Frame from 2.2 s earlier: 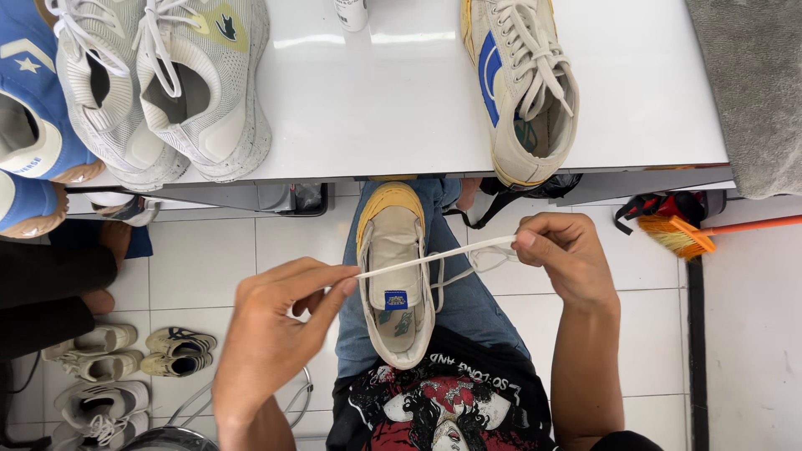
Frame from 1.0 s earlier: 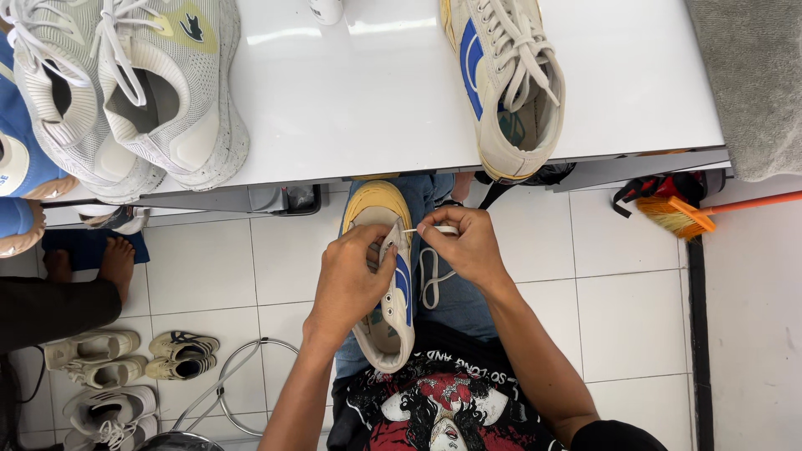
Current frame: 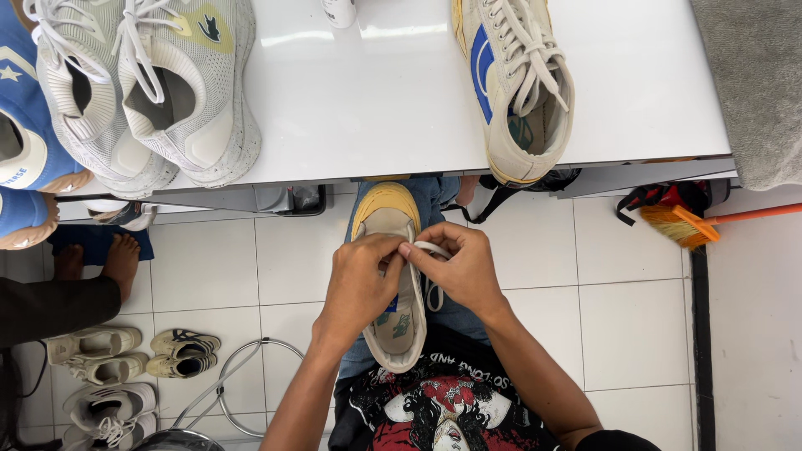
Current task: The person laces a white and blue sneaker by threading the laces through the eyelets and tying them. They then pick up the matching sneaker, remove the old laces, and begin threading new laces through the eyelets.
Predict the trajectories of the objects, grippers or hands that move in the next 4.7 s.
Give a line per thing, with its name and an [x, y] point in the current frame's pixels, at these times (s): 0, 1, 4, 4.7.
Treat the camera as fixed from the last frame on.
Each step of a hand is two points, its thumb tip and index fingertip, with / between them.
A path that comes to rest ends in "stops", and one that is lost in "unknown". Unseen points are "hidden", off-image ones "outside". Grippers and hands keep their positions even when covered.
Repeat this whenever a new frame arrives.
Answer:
white shoelace: [431, 257] [372, 253] hidden [378, 259]
left hand: [401, 261]/[410, 249] outside [394, 256]/[412, 244] [462, 329]/[469, 329]
right hand: [408, 255]/[414, 250] [439, 270]/[441, 282] unknown

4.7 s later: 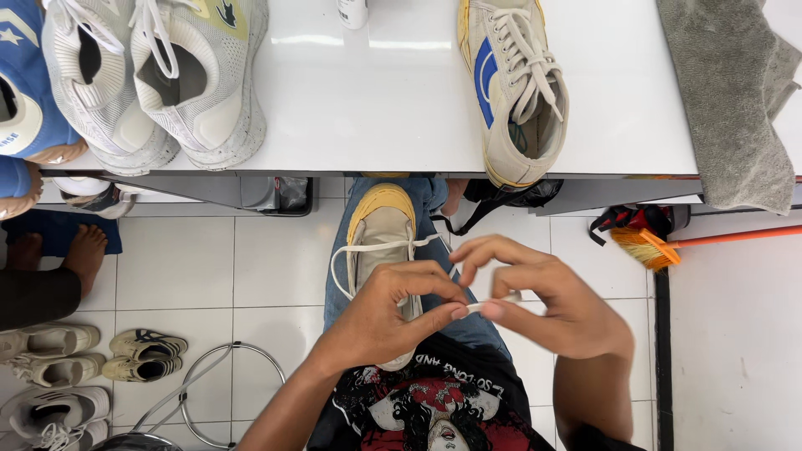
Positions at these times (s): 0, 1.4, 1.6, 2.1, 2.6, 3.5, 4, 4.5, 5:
cream and blue sneaker with yellow toe: [383, 266] [383, 266] [387, 272] [388, 271] [388, 275] [399, 275] [400, 270] stops
white shoelace: [388, 246] [405, 243] [395, 246] [411, 259] [422, 276] [438, 275] [438, 271] [398, 244] [402, 231]
left hand: [466, 316]/[471, 317] [376, 254]/[367, 239] [359, 266]/[350, 263] [450, 358]/[445, 318] [397, 335]/[391, 316] [445, 308]/[396, 268] [401, 284]/[394, 252] [391, 301]/[402, 262] [381, 281]/[380, 231]
right hand: [494, 308]/[512, 326] [591, 274]/[595, 275] [527, 271]/[520, 262] [389, 233]/[365, 230] [370, 233]/[357, 243] [397, 234]/[382, 240] [400, 235]/[384, 244] [408, 234]/[391, 238] [411, 257]/[390, 229]

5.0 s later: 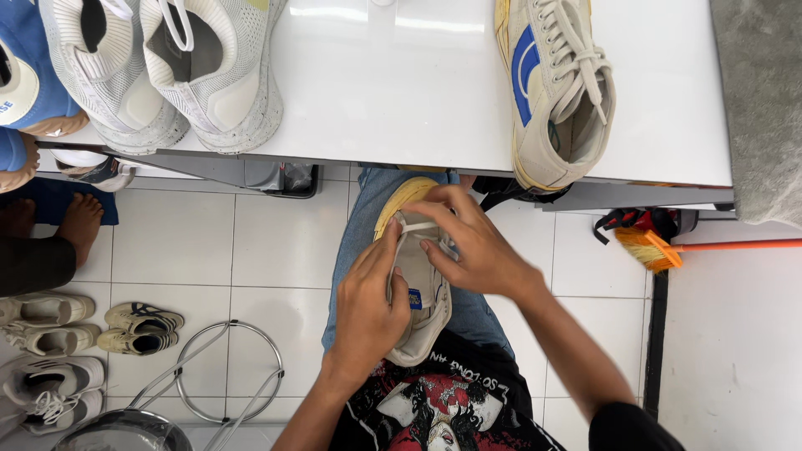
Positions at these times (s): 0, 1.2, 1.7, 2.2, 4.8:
cream and blue sneaker with yellow toe: [415, 269] [401, 286] [388, 286] [399, 272] [364, 89]
white shoelace: [419, 227] [421, 256] [418, 255] [421, 250] [414, 156]
left hand: [395, 278]/[397, 226] [390, 217]/[406, 196] [386, 223]/[395, 207] [383, 214]/[399, 199] outside
right hand: [426, 253]/[406, 224] [525, 294]/[521, 293] [421, 296]/[432, 257] [434, 273]/[428, 275] outside

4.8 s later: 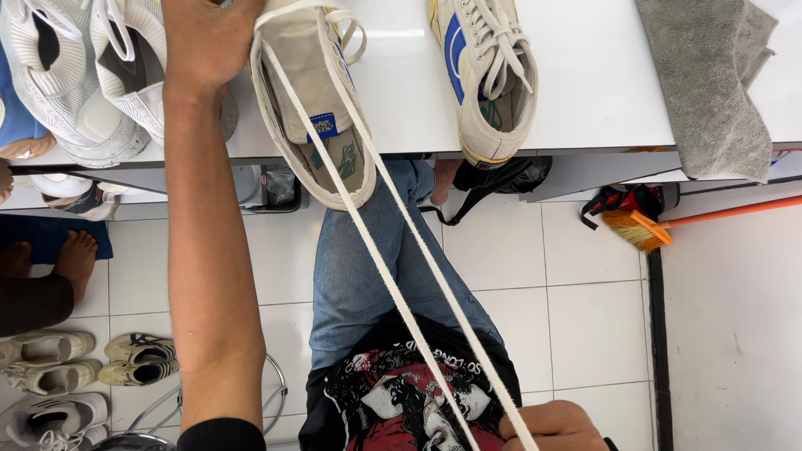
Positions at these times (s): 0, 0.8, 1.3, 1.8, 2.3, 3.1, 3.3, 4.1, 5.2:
cream and blue sneaker with yellow toe: [309, 88] [307, 105] [307, 105] [307, 105] [307, 105] [307, 105] [307, 105] [307, 105] [324, 103]
white shoelace: [351, 138] [333, 141] [300, 268] hidden hidden hidden hidden hidden hidden
left hand: outside/[235, 11] [423, 373]/[472, 347] outside outside outside outside outside outside/[447, 430] [349, 35]/[369, 27]
right hand: [507, 434]/outside [454, 436]/outside outside outside outside outside outside/[481, 444] [487, 448]/[480, 425] outside

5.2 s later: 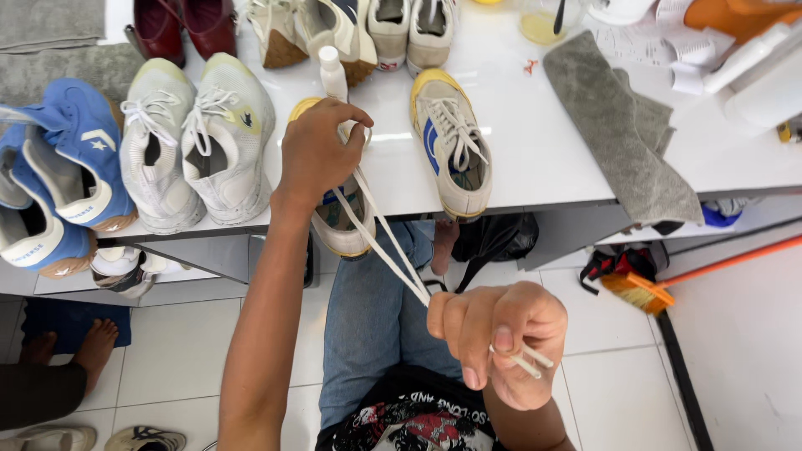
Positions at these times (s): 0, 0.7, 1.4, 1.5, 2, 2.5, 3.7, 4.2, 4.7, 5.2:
cream and blue sneaker with yellow toe: [336, 179] [337, 169] [330, 181] [327, 181] [319, 186] [323, 190] [364, 188] [365, 183] [361, 172] [370, 185]
white shoelace: [373, 225] [404, 205] [458, 222] [461, 221] [457, 253] [401, 220] [390, 229] [397, 228] [395, 225] [386, 216]
left hand: [353, 134]/[367, 128] [396, 237]/[364, 219] [375, 234]/[382, 245] [382, 237]/[381, 238] [380, 231]/[368, 233] [385, 231]/[374, 246] [415, 256]/[420, 265] [418, 256]/[414, 268] [418, 242]/[407, 271] [380, 299]/[398, 280]
right hand: [501, 355]/[505, 355] [606, 295]/[608, 286] [725, 354]/[745, 338] [790, 353]/outside outside outside [430, 308]/[436, 331] [432, 332]/[451, 351] [431, 296]/[430, 301] [392, 281]/[385, 249]

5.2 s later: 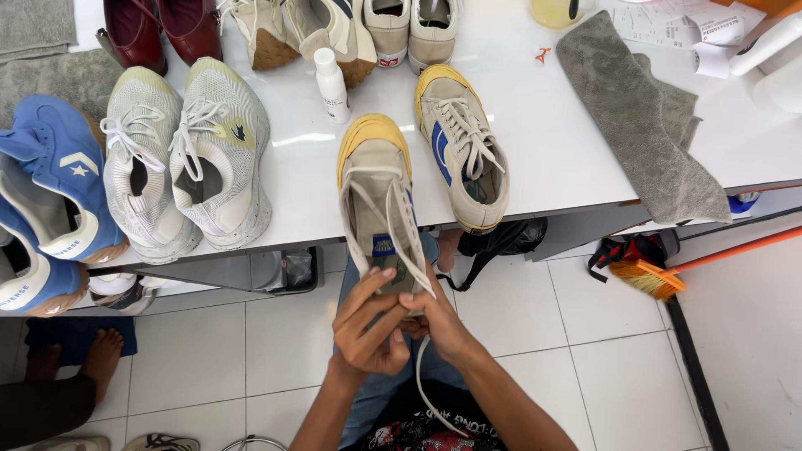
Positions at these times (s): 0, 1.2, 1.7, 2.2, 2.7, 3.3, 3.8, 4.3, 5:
cream and blue sneaker with yellow toe: [380, 207] [399, 306] [409, 319] [395, 322] [397, 322] [407, 316] [412, 320] [406, 309] [402, 299]
white shoelace: [395, 232] [412, 312] [413, 352] [414, 365] [417, 364] [421, 364] [423, 364] [417, 346] [410, 318]
left hand: [396, 332]/[414, 310] [404, 312]/[387, 282] [416, 259]/[385, 253] [396, 262]/[373, 264] [401, 260]/[376, 262] [421, 255]/[405, 259] [422, 256]/[411, 257] [387, 296]/[380, 276] [402, 337]/[414, 355]
right hand: [405, 304]/[395, 267] [419, 381]/[424, 390] [409, 427]/[436, 440] outside outside outside outside outside [432, 358]/[439, 380]

